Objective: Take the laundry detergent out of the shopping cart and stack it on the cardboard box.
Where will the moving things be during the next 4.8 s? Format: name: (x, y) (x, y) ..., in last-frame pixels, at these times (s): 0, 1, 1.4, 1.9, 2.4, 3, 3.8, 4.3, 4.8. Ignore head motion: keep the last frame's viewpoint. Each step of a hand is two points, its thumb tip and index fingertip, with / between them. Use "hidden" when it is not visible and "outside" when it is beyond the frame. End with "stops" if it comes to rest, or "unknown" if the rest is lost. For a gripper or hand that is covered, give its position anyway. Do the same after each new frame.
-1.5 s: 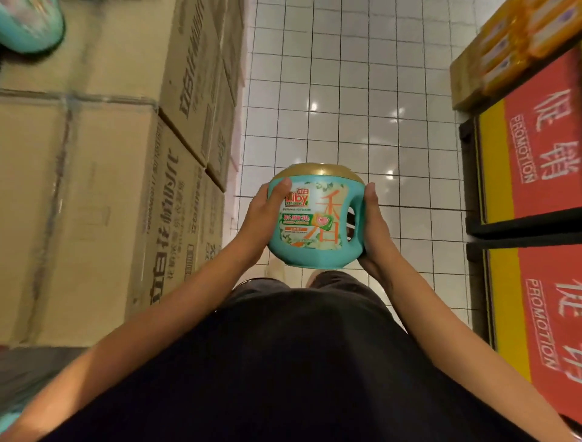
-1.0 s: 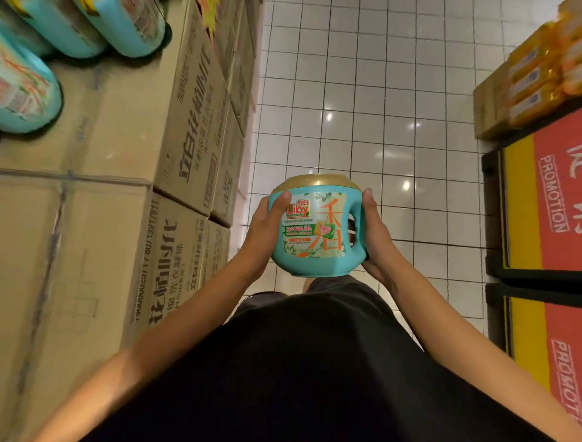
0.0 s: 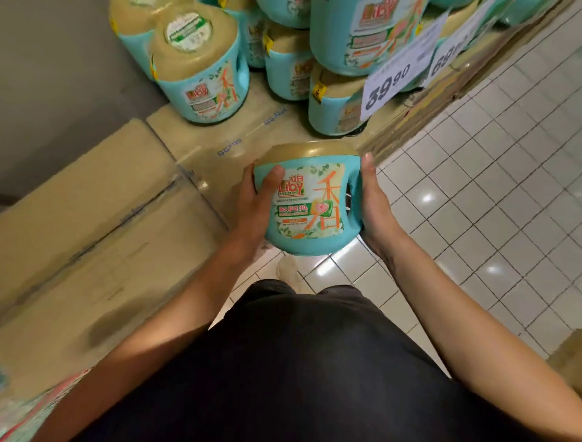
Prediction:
teal detergent jug with gold lid: (309, 199) (272, 146) (250, 105) (248, 94) (238, 110) hidden hidden hidden hidden
left hand: (281, 172)/(275, 172) (266, 177)/(232, 172) (245, 129)/(217, 138) (241, 111)/(214, 124) (217, 317)/(217, 306) outside outside outside outside
right hand: (362, 156)/(324, 187) (298, 151)/(299, 124) (274, 109)/(277, 100) (271, 97)/(276, 98) (276, 238)/(268, 216) (165, 411)/(152, 416) outside outside outside

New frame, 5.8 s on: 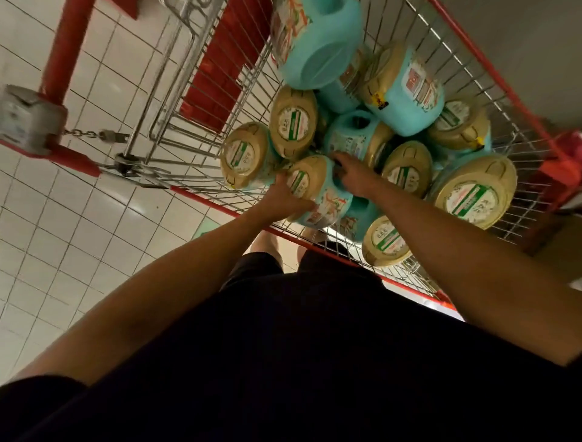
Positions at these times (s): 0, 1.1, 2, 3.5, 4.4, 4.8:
teal detergent jug with gold lid: (316, 190) (343, 241) outside outside outside outside
left hand: (312, 212)/(297, 182) (341, 203)/(342, 205) outside outside outside outside
right hand: (338, 172)/(333, 162) (404, 257)/(372, 240) outside outside outside outside

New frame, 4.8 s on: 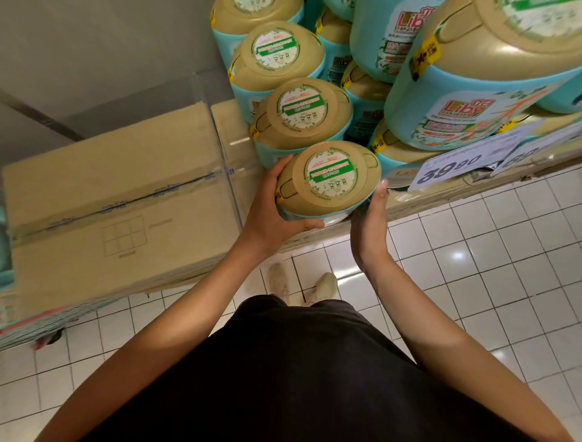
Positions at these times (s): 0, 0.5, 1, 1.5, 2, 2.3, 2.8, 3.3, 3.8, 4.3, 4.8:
left hand: (319, 228)/(291, 163) (319, 228)/(292, 159) (277, 248)/(270, 215) (299, 334)/(288, 314) outside outside outside outside outside outside outside
right hand: (380, 183)/(365, 173) (382, 184)/(369, 177) (384, 230)/(368, 227) (397, 288)/(378, 296) (309, 397)/(305, 412) outside outside outside outside outside outside

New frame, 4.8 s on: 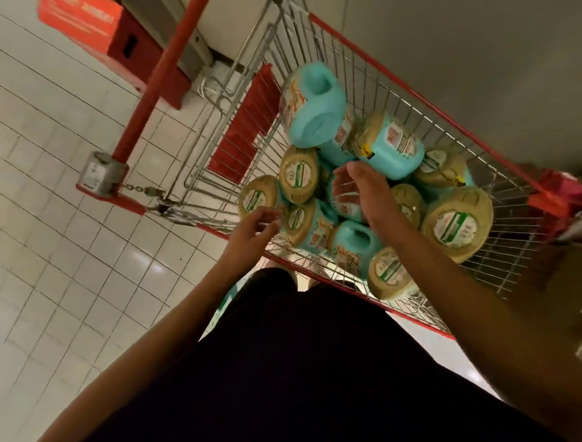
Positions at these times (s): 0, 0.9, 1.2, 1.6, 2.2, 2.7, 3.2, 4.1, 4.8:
teal detergent jug with gold lid: (312, 105) (313, 107) (315, 123) (364, 187) (436, 427) outside outside outside outside
left hand: (279, 221)/(283, 216) (279, 98)/(296, 111) (271, 99)/(296, 113) (349, 125)/(365, 154) (493, 415)/(467, 415) outside outside outside unknown
right hand: (351, 167)/(338, 178) (322, 79)/(325, 85) (337, 104)/(342, 104) (413, 194)/(391, 185) outside outside outside outside outside

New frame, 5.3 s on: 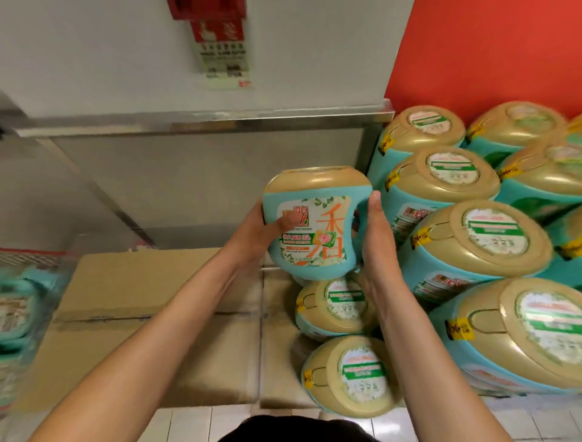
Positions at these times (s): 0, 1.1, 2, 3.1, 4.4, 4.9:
teal detergent jug with gold lid: (316, 221) (332, 170) (328, 175) (328, 175) hidden hidden
left hand: (310, 216)/(299, 204) (319, 191)/(292, 151) (280, 241)/(286, 239) outside outside outside
right hand: (374, 191)/(355, 190) (350, 186)/(357, 182) (349, 234)/(341, 227) outside outside outside

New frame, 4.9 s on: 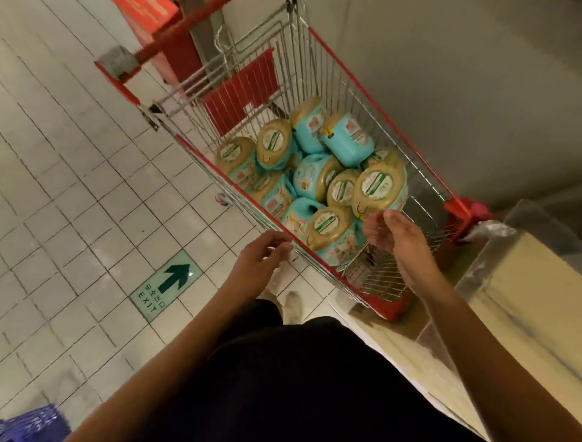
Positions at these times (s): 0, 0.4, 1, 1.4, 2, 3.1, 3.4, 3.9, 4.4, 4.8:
teal detergent jug with gold lid: (380, 190) (380, 190) (376, 192) (381, 194) (367, 187) (423, 383) outside outside outside outside
left hand: (287, 245)/(292, 243) (339, 221)/(336, 206) (372, 221)/(350, 183) (379, 202)/(362, 182) (361, 144)/(370, 168) (477, 335)/(459, 369) outside outside outside outside
right hand: (386, 215)/(369, 218) (415, 169)/(399, 178) (387, 158)/(385, 161) (403, 151)/(387, 179) (412, 178)/(381, 186) outside/(467, 412) outside outside outside outside

